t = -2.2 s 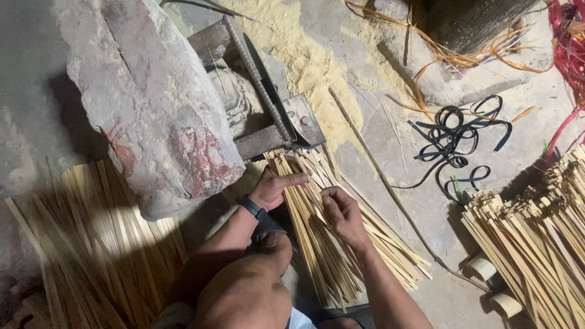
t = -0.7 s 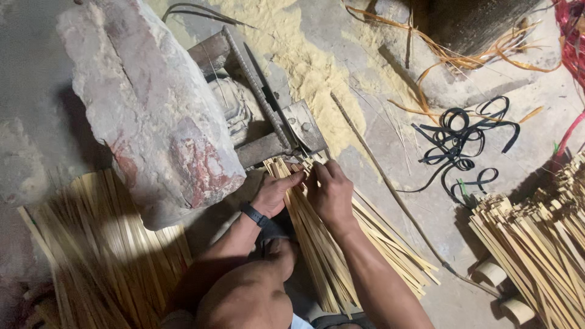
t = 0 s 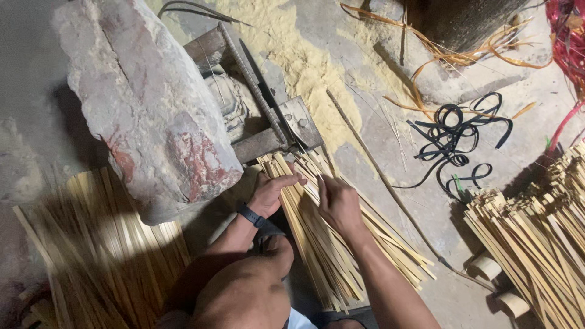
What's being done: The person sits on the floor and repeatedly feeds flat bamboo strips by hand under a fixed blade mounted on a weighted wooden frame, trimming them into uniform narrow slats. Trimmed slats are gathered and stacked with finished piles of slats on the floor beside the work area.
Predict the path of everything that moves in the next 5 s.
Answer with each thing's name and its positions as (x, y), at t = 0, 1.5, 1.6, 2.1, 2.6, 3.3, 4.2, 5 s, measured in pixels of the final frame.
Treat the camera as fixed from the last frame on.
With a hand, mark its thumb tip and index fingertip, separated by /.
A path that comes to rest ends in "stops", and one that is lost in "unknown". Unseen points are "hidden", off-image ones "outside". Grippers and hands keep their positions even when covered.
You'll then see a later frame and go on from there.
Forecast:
right hand: (321, 182)/(321, 182) (325, 189)/(320, 188) (327, 191)/(323, 186) (322, 183)/(323, 182) (330, 196)/(327, 188) (310, 173)/(309, 173) (318, 213)/(322, 205) (316, 176)/(315, 169)

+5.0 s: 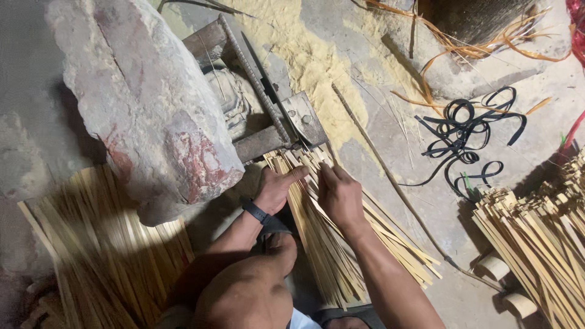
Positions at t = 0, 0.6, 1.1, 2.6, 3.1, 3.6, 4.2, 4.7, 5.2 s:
left hand: (304, 172)/(301, 172) (302, 172)/(304, 167) (300, 177)/(303, 172) (308, 176)/(307, 175) (303, 175)/(301, 172) (310, 175)/(311, 172) (308, 179)/(301, 184) (304, 174)/(304, 169) (307, 174)/(310, 171)
right hand: (320, 174)/(319, 166) (333, 194)/(330, 186) (336, 193)/(332, 184) (327, 204)/(325, 194) (316, 169)/(315, 168) (331, 195)/(328, 188) (335, 203)/(336, 188) (320, 186)/(326, 179) (336, 207)/(337, 191)

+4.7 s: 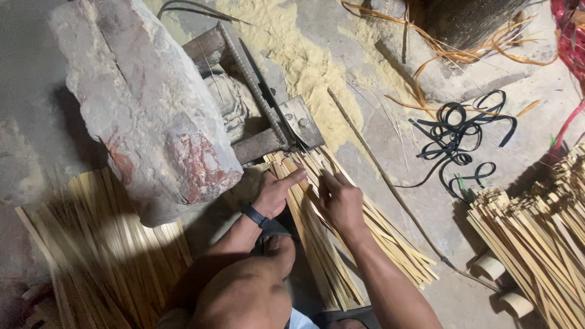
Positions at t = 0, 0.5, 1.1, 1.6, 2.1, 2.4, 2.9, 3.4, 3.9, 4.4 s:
bundle of flat bamboo strips: (313, 230) (315, 230) (314, 231) (312, 233) (313, 231) (312, 232) (314, 231) (309, 234) (333, 223) (332, 226)
left hand: (301, 176)/(301, 171) (304, 176)/(307, 173) (302, 174)/(303, 172) (295, 179)/(293, 178) (300, 175)/(303, 171) (294, 175)/(298, 169) (302, 173)/(303, 165) (285, 169)/(290, 176) (311, 179)/(314, 168) (304, 180)/(308, 170)
right hand: (316, 188)/(322, 181) (332, 208)/(333, 192) (329, 195)/(330, 176) (305, 180)/(313, 174) (328, 201)/(325, 190) (312, 176)/(312, 176) (333, 199)/(329, 189) (333, 203)/(335, 183) (322, 216)/(328, 196) (327, 202)/(324, 202)

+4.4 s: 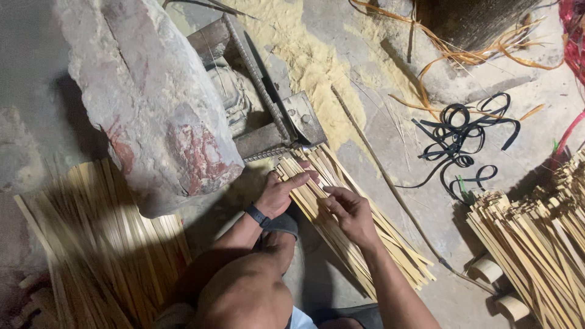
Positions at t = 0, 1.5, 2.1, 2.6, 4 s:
right hand: (326, 200)/(323, 199) (337, 197)/(338, 181) (330, 190)/(328, 181) (333, 186)/(332, 176) (313, 178)/(317, 171)

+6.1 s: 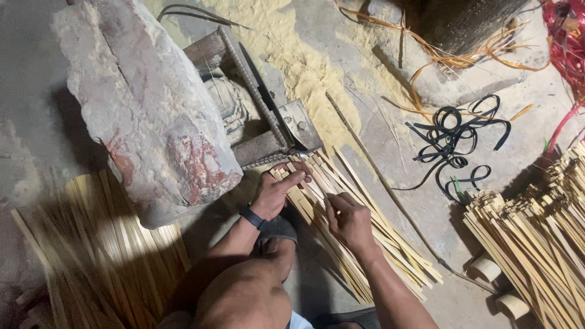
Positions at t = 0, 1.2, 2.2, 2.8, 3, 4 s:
left hand: (302, 174)/(304, 167) (301, 185)/(282, 193) (299, 173)/(295, 172) (298, 178)/(298, 173) (302, 179)/(302, 175) (296, 185)/(300, 169)
right hand: (329, 201)/(324, 192) (320, 185)/(321, 173) (325, 190)/(328, 181) (311, 183)/(313, 172) (331, 205)/(332, 190) (315, 178)/(313, 167)

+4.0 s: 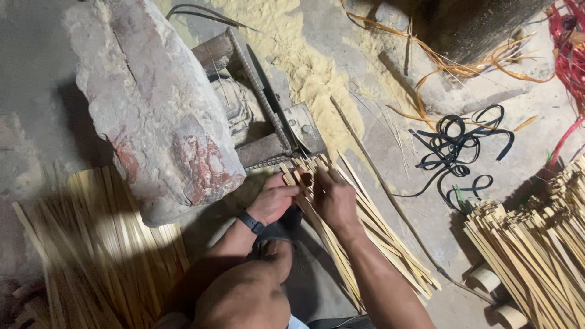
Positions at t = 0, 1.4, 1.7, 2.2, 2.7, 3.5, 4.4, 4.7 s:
left hand: (297, 188)/(302, 172) (304, 183)/(309, 175) (301, 185)/(306, 177) (307, 187)/(307, 179) (303, 192)/(308, 183) (300, 183)/(299, 177) (301, 182)/(305, 173) (302, 178)/(300, 176)
right hand: (317, 182)/(316, 171) (329, 206)/(325, 198) (315, 179)/(316, 176) (323, 211)/(326, 198) (322, 213)/(317, 211) (311, 169)/(313, 175) (321, 183)/(318, 181) (319, 182)/(319, 175)

